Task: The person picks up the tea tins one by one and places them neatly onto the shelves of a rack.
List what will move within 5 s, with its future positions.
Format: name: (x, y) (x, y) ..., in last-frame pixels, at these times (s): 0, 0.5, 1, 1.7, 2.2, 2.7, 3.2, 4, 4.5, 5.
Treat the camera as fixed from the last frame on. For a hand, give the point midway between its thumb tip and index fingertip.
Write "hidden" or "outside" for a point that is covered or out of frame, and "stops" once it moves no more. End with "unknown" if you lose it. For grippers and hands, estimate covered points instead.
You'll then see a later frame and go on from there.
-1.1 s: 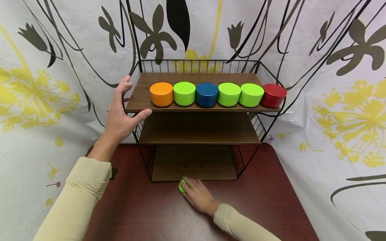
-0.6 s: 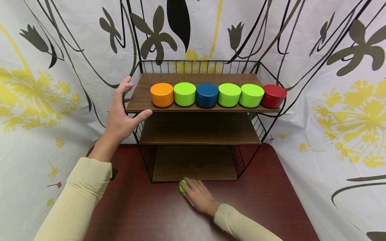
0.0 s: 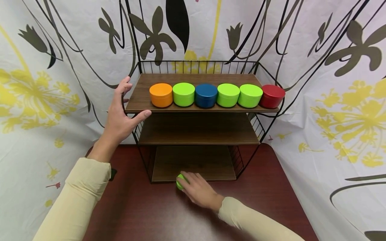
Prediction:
lime green tea tin: (183, 181) (180, 177) (176, 176) (169, 169) (166, 163) (161, 151) (150, 135) (140, 104) (135, 95) (137, 95)
right hand: (183, 184) (180, 180) (176, 180) (169, 173) (166, 168) (161, 157) (150, 141) (139, 108) (133, 98) (134, 95)

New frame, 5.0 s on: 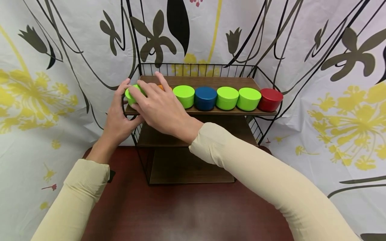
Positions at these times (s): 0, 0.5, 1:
right hand: (135, 96) (136, 99) (142, 99)

